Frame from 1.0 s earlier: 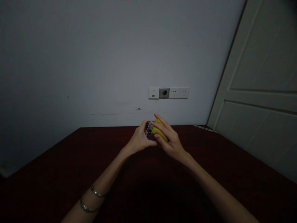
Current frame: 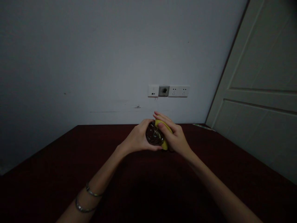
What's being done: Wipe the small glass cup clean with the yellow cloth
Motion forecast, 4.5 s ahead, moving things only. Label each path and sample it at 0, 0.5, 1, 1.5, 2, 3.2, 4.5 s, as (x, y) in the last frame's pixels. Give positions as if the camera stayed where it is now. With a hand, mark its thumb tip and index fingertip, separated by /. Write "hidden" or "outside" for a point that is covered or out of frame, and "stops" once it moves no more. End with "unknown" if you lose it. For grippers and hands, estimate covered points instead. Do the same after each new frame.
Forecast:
small glass cup: (155, 133) (150, 131) (148, 126) (152, 130) (150, 129) (153, 128) (149, 130)
yellow cloth: (164, 133) (156, 127) (154, 129) (159, 129) (159, 130) (164, 130) (154, 128)
left hand: (162, 149)/(158, 124) (159, 141)/(153, 125) (158, 138)/(152, 124) (162, 140)/(156, 128) (160, 141)/(152, 126) (161, 134)/(158, 128) (159, 139)/(155, 122)
right hand: (159, 125)/(153, 116) (155, 133)/(148, 122) (152, 139)/(144, 127) (157, 130)/(150, 121) (158, 132)/(151, 124) (153, 145)/(157, 115) (151, 140)/(146, 123)

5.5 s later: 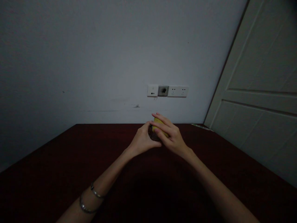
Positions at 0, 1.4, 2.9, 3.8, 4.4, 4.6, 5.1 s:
small glass cup: (153, 133) (150, 130) (153, 131) (152, 133) (154, 134) (148, 129) (148, 128)
yellow cloth: (159, 128) (158, 129) (163, 132) (159, 135) (160, 130) (153, 133) (153, 131)
left hand: (162, 141)/(157, 127) (162, 143)/(156, 127) (159, 136)/(159, 130) (157, 147)/(153, 122) (162, 147)/(158, 126) (159, 143)/(155, 126) (157, 141)/(155, 129)
right hand: (156, 131)/(149, 123) (155, 133)/(150, 126) (153, 144)/(158, 117) (160, 128)/(156, 117) (158, 129)/(152, 120) (151, 142)/(145, 131) (150, 138)/(145, 129)

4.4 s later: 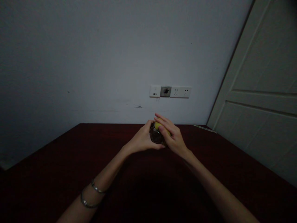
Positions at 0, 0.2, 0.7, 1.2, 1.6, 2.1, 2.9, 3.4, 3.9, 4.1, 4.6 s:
small glass cup: (156, 133) (150, 129) (150, 127) (152, 131) (155, 132) (155, 132) (153, 129) (156, 129) (154, 129) (153, 129) (156, 134)
yellow cloth: (161, 129) (154, 132) (154, 130) (160, 131) (163, 135) (163, 134) (164, 132) (166, 133) (164, 133) (162, 133) (166, 136)
left hand: (164, 147)/(159, 125) (160, 142)/(157, 126) (158, 141)/(156, 128) (161, 142)/(156, 127) (163, 145)/(157, 127) (165, 147)/(159, 126) (160, 133)/(150, 118) (158, 142)/(152, 119) (163, 142)/(153, 120) (161, 142)/(153, 119) (161, 147)/(158, 121)
right hand: (159, 128)/(153, 119) (153, 141)/(146, 130) (152, 137)/(146, 128) (157, 132)/(153, 124) (162, 125)/(156, 119) (162, 127)/(156, 121) (155, 145)/(159, 116) (155, 135)/(160, 115) (156, 127)/(158, 117) (160, 126)/(157, 115) (161, 124)/(156, 115)

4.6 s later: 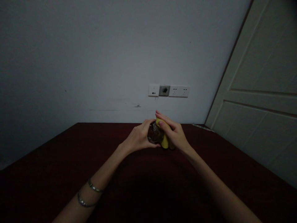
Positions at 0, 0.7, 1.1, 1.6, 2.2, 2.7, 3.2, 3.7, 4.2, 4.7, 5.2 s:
small glass cup: (155, 133) (154, 132) (152, 132) (151, 131) (149, 130) (153, 133) (155, 133) (156, 133) (153, 129) (151, 131) (152, 128)
yellow cloth: (165, 135) (162, 136) (160, 134) (159, 134) (155, 131) (158, 128) (164, 137) (166, 136) (165, 132) (162, 132) (163, 132)
left hand: (160, 146)/(157, 121) (159, 145)/(155, 125) (158, 143)/(154, 124) (160, 143)/(156, 128) (160, 140)/(159, 126) (161, 143)/(157, 128) (163, 147)/(158, 125) (164, 148)/(159, 124) (161, 135)/(159, 129) (155, 127)/(157, 135) (159, 142)/(156, 126)
right hand: (160, 123)/(155, 114) (158, 124)/(153, 117) (156, 128)/(152, 119) (158, 132)/(153, 121) (155, 137)/(147, 128) (155, 130)/(150, 123) (158, 124)/(154, 119) (160, 122)/(156, 118) (162, 136)/(158, 115) (154, 142)/(155, 116) (154, 130)/(157, 114)

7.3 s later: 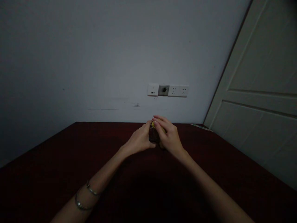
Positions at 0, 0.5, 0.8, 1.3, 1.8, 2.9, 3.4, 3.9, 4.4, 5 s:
small glass cup: (154, 134) (154, 132) (149, 130) (153, 131) (153, 130) (149, 128) (148, 130) (149, 130) (151, 128) (150, 131)
yellow cloth: (155, 126) (161, 135) (157, 128) (159, 126) (158, 126) (159, 137) (158, 134) (160, 134) (160, 134) (154, 130)
left hand: (155, 144)/(155, 126) (162, 146)/(159, 125) (161, 140)/(160, 129) (162, 143)/(157, 128) (160, 142)/(155, 126) (158, 135)/(154, 127) (154, 129)/(153, 135) (155, 139)/(154, 128) (157, 139)/(151, 124) (159, 140)/(155, 118)
right hand: (156, 123)/(150, 120) (159, 123)/(152, 118) (154, 129)/(148, 124) (157, 125)/(150, 120) (158, 125)/(152, 120) (157, 124)/(152, 119) (150, 142)/(153, 116) (151, 132)/(152, 122) (157, 122)/(154, 117) (154, 136)/(148, 125)

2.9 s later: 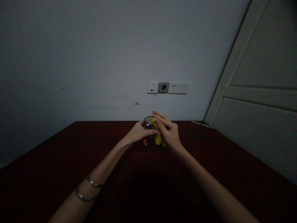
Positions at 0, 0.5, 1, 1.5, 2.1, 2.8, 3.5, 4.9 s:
yellow cloth: (158, 133) (158, 130) (159, 130) (160, 131) (153, 126) (154, 124) (158, 124) (161, 125)
left hand: (158, 132)/(154, 124) (153, 126)/(153, 132) (154, 136)/(153, 125) (157, 136)/(151, 121) (159, 137)/(154, 115) (159, 135)/(155, 121) (160, 138)/(155, 123) (156, 124)/(156, 126)
right hand: (156, 120)/(152, 116) (150, 139)/(152, 113) (150, 129)/(151, 119) (156, 119)/(153, 114) (153, 132)/(147, 122) (152, 128)/(146, 119) (157, 122)/(151, 116) (149, 138)/(156, 109)

